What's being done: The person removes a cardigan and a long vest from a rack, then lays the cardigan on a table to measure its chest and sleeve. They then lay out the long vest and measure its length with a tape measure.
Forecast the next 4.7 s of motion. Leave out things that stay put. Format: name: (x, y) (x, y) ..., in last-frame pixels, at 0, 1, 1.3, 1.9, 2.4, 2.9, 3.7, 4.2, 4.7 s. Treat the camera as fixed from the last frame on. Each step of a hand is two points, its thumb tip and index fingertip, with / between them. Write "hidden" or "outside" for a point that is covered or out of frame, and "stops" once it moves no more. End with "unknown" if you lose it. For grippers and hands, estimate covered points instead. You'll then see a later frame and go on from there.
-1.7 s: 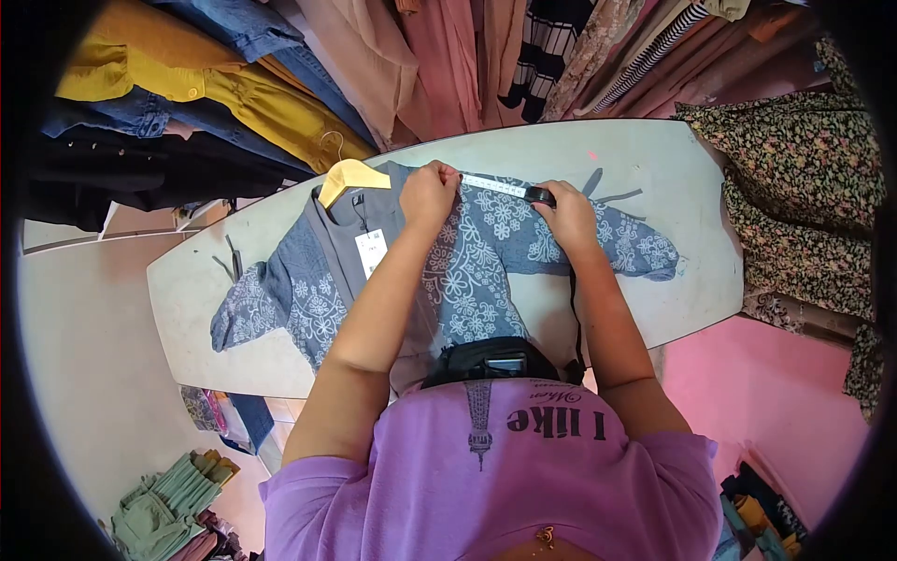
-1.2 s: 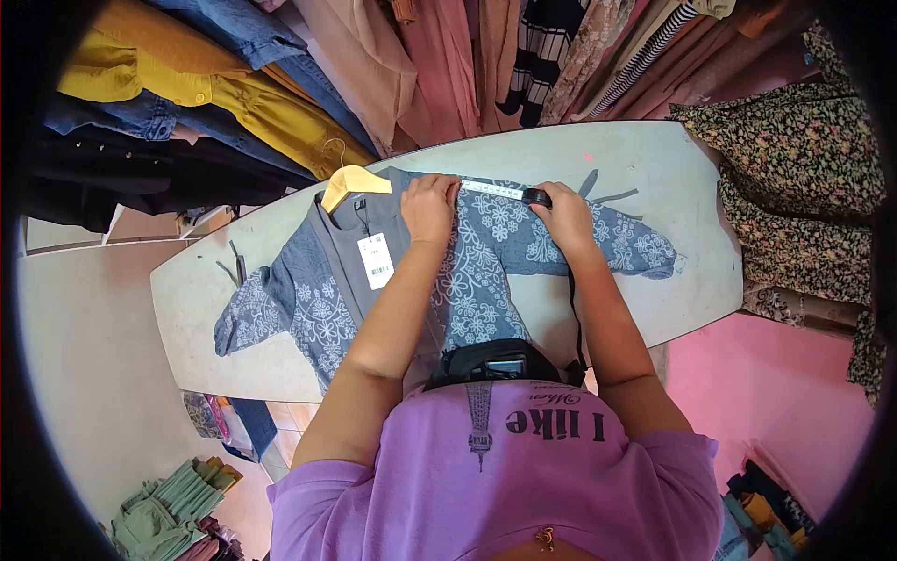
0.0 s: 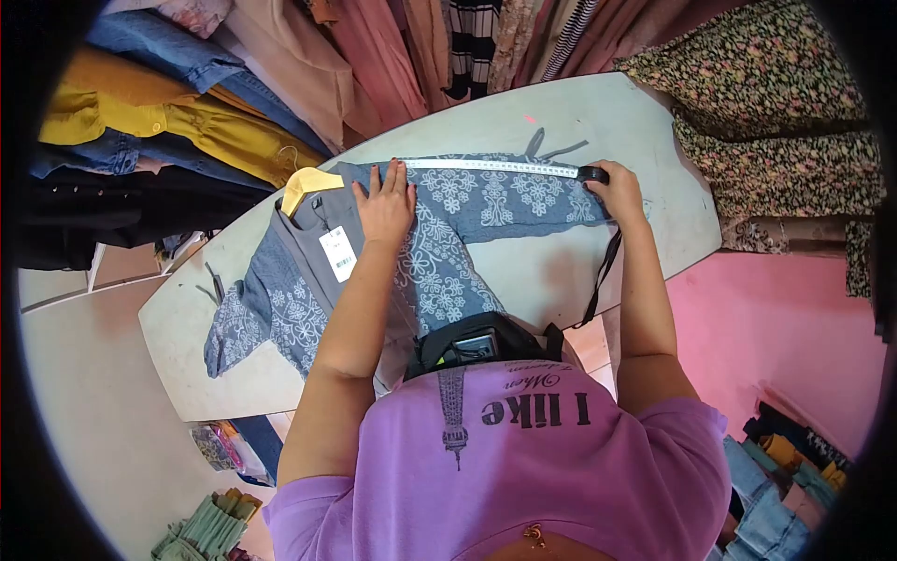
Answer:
black retractable tape measure: (593, 174) (649, 192) (649, 192) (645, 190) (621, 184) (602, 168) (473, 210) (471, 219) (478, 245)
left hand: (410, 187)/(400, 163) (408, 186)/(399, 162) (408, 187)/(399, 162) (408, 190)/(398, 157) (409, 190)/(408, 161) (427, 185)/(427, 158) (452, 160)/(448, 158) (449, 159)/(447, 154) (447, 167)/(448, 159)
right hand: (589, 184)/(590, 167) (643, 202)/(642, 187) (642, 204)/(640, 188) (642, 203)/(642, 187) (614, 186)/(617, 178) (592, 172)/(595, 167) (465, 216)/(478, 189) (463, 225)/(474, 200) (470, 253)/(482, 227)

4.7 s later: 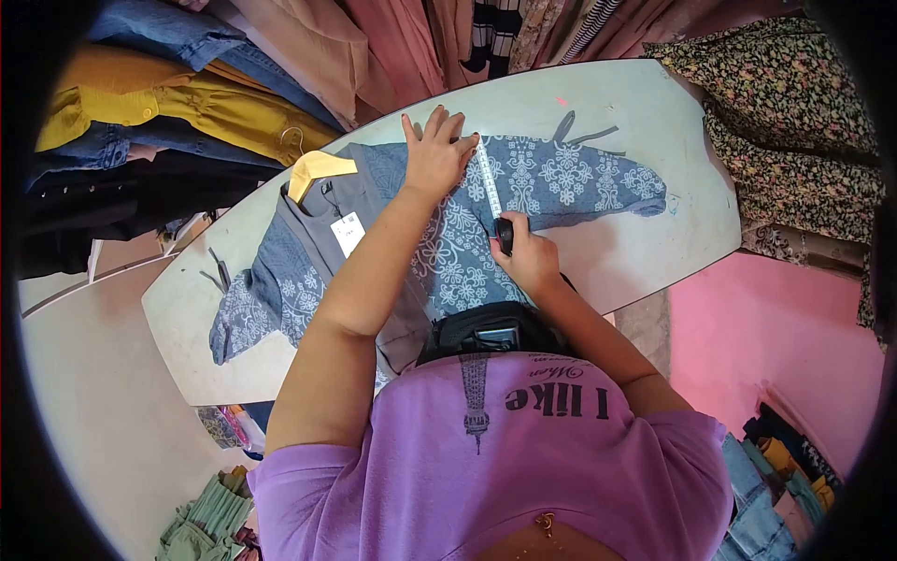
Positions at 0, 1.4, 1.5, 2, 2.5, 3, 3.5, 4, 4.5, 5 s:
long grey-blue embroidered garment on a hanger: (426, 272) (426, 272) (426, 272) (390, 284) (411, 302) (354, 288) (363, 292) (380, 279) (387, 279) (411, 287)
black retractable tape measure: (503, 234) (595, 268) (625, 283) (562, 339) (590, 353) (456, 180) (572, 260) (571, 196) (596, 178) (565, 354)
left hand: (472, 149)/(473, 141) (302, 273)/(280, 258) (291, 279)/(269, 265) (290, 233)/(272, 227) (297, 247)/(282, 245) (247, 317)/(240, 323) (244, 352)/(238, 359) (251, 360)/(240, 362) (257, 371)/(244, 375) (362, 344)/(360, 322)
right hand: (494, 243)/(509, 215) (602, 263)/(592, 248) (631, 267)/(620, 262) (553, 334)/(564, 306) (582, 330)/(580, 331) (447, 174)/(461, 123) (571, 244)/(608, 215) (564, 178)/(586, 148) (598, 158)/(601, 141) (562, 342)/(583, 326)

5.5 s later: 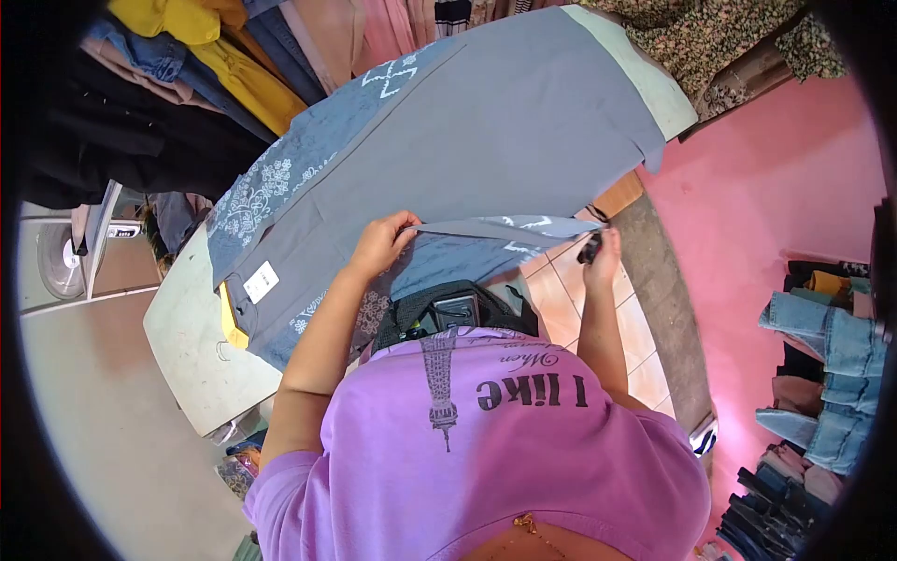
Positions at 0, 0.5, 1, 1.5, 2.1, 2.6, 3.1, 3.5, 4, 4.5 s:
long grey-blue embroidered garment on a hanger: (428, 180) (396, 166) (402, 172) (402, 172) (389, 176) (398, 192) (387, 191) (383, 199) (392, 190) (404, 186)
black retractable tape measure: (590, 250) (537, 130) (522, 83) (503, 57) (519, 34) (605, 143) (534, 163) (565, 139) (588, 156) (594, 185)
left hand: (412, 230)/(413, 223) (340, 209)/(337, 201) (274, 315)/(254, 306) (265, 275)/(246, 261) (255, 236)/(256, 227) (256, 294)/(252, 284) (282, 335)/(273, 321) (263, 326)/(258, 327) (264, 319)/(255, 312) (298, 321)/(286, 303)
right hand: (605, 225)/(601, 225) (534, 106)/(546, 100) (514, 67)/(518, 65) (485, 47)/(494, 47) (498, 25)/(502, 28) (600, 126)/(604, 126) (527, 168)/(530, 155) (550, 121)/(553, 118) (575, 138)/(583, 136) (581, 163)/(586, 166)

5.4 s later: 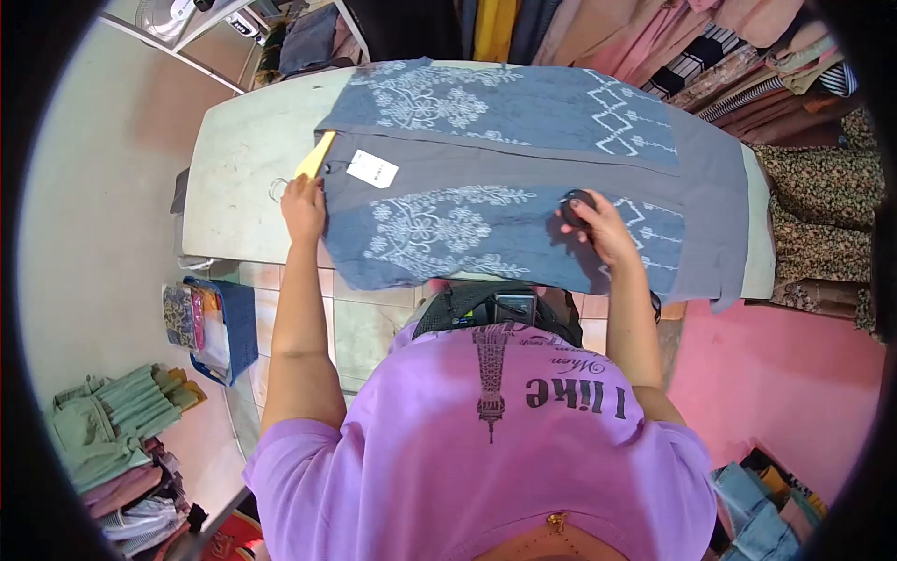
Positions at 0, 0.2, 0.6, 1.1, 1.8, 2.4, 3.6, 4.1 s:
black retractable tape measure: (576, 208) (537, 210) (434, 183) (395, 180) (421, 174) (473, 176) (600, 194) (641, 203)
left hand: (315, 192)/(314, 179) (312, 182)/(310, 169) (391, 181)/(408, 181) (349, 181)/(352, 181) (327, 182)/(324, 172) (339, 194)/(327, 173) (365, 198)/(353, 171) (375, 199)/(382, 173)
right hand: (575, 202)/(569, 198) (533, 201)/(533, 198) (428, 194)/(431, 176) (389, 187)/(387, 170) (418, 182)/(419, 166) (471, 186)/(472, 168) (594, 204)/(598, 187) (633, 213)/(636, 199)

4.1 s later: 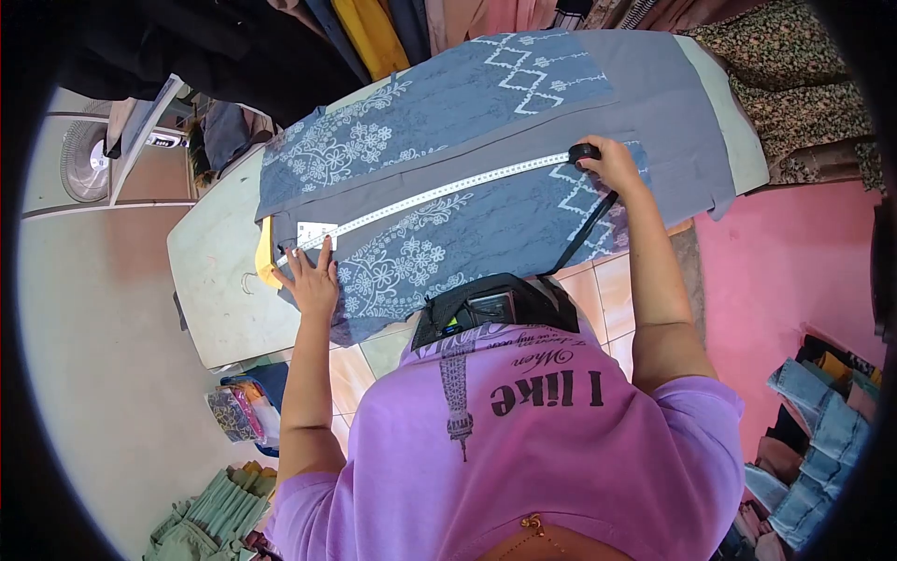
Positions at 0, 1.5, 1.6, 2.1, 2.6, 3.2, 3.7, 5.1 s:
black retractable tape measure: (583, 153) (630, 142) (630, 143) (648, 136) (680, 131) (728, 125) (740, 124) (737, 123)
left hand: (331, 263)/(326, 237) (366, 247)/(375, 217) (367, 244)/(374, 215) (389, 238)/(391, 209) unknown
right hand: (582, 164)/(579, 148) (626, 157)/(624, 140) (626, 156)/(623, 139) (646, 148)/(641, 133) (680, 140)/(676, 126) (716, 135)/(712, 122) (727, 134)/(722, 122) (724, 134)/(720, 121)

